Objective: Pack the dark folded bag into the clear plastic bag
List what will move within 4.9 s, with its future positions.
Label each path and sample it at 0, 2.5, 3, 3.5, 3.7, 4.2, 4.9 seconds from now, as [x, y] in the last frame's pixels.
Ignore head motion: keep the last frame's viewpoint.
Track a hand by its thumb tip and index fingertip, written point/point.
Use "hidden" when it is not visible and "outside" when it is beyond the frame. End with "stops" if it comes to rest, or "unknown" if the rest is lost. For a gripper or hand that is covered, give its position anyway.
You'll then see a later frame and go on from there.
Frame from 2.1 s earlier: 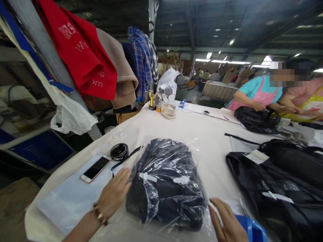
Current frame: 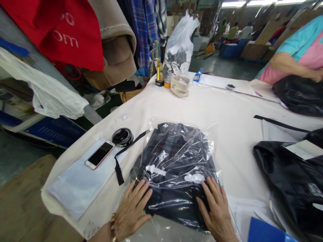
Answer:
dark folded backpack: [176, 176] [176, 161] [177, 150] [177, 150] [178, 175] [175, 169] [175, 169]
clear plastic bag: [175, 183] [177, 160] [178, 148] [177, 162] [177, 173] [173, 183] [174, 181]
left hand: [149, 212]/[152, 191] [154, 132]/[150, 127] [155, 115]/[153, 118] [148, 116]/[145, 113] [150, 169]/[155, 154] [118, 223]/[115, 192] [129, 212]/[126, 202]
right hand: [199, 200]/[201, 183] [218, 156]/[218, 153] [217, 122]/[220, 127] [219, 128]/[219, 131] [214, 177]/[214, 165] outside/[229, 223] outside/[229, 241]

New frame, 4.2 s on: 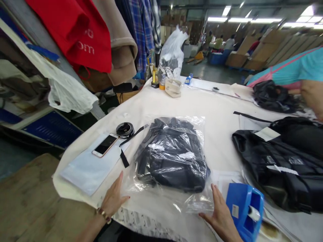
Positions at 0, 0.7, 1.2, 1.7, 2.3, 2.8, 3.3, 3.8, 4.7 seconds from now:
dark folded backpack: [173, 153] [173, 153] [173, 150] [173, 138] [171, 155] [171, 155] [171, 152] stops
clear plastic bag: [171, 163] [171, 161] [174, 157] [175, 149] [168, 173] [168, 172] [170, 167] [170, 164] [170, 163]
left hand: [127, 194]/[122, 172] [137, 183]/[133, 178] [135, 162]/[133, 165] unknown
right hand: [204, 208]/[213, 186] [216, 201]/[214, 200] [226, 171]/[225, 175] [265, 181]/[262, 178] [209, 224]/[221, 207] [228, 235]/[229, 220] [186, 180]/[184, 167] [187, 177]/[184, 165] [196, 215]/[190, 216]

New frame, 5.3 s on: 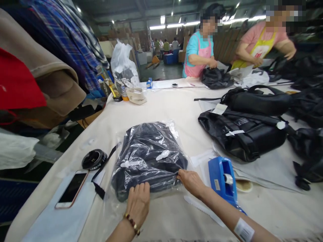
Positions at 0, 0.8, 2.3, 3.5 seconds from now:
left hand: [145, 191]/[148, 187] [156, 194]/[157, 200] [156, 181]/[155, 181] [112, 189]/[112, 196]
right hand: [179, 176]/[180, 178] [182, 194]/[179, 192] [167, 178]/[162, 174] [168, 184]/[162, 179]

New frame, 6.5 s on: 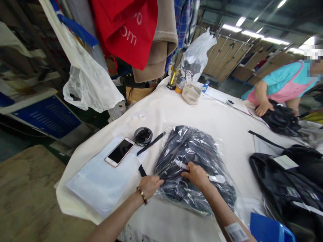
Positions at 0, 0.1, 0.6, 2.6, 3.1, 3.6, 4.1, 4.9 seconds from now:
dark folded backpack: [194, 168] [193, 168] [195, 170] [200, 170] [200, 170] [198, 171] [199, 173] [193, 166]
left hand: [162, 180]/[158, 187] [162, 180]/[157, 187] [160, 182]/[158, 177] [212, 197]/[206, 200] [213, 198]/[205, 200] [215, 198]/[205, 199] [216, 199]/[207, 199] unknown
right hand: [183, 174]/[187, 171] [187, 177]/[186, 174] [217, 241]/[219, 222] outside outside outside [245, 240]/outside unknown

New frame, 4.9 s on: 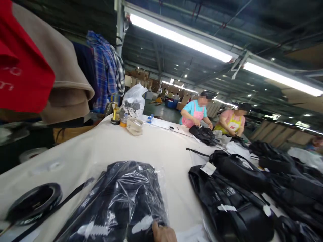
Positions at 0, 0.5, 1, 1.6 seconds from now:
dark folded backpack: [121, 218] [123, 214] [120, 222] [121, 227]
clear plastic bag: [119, 221] [123, 214] [119, 225] [120, 230]

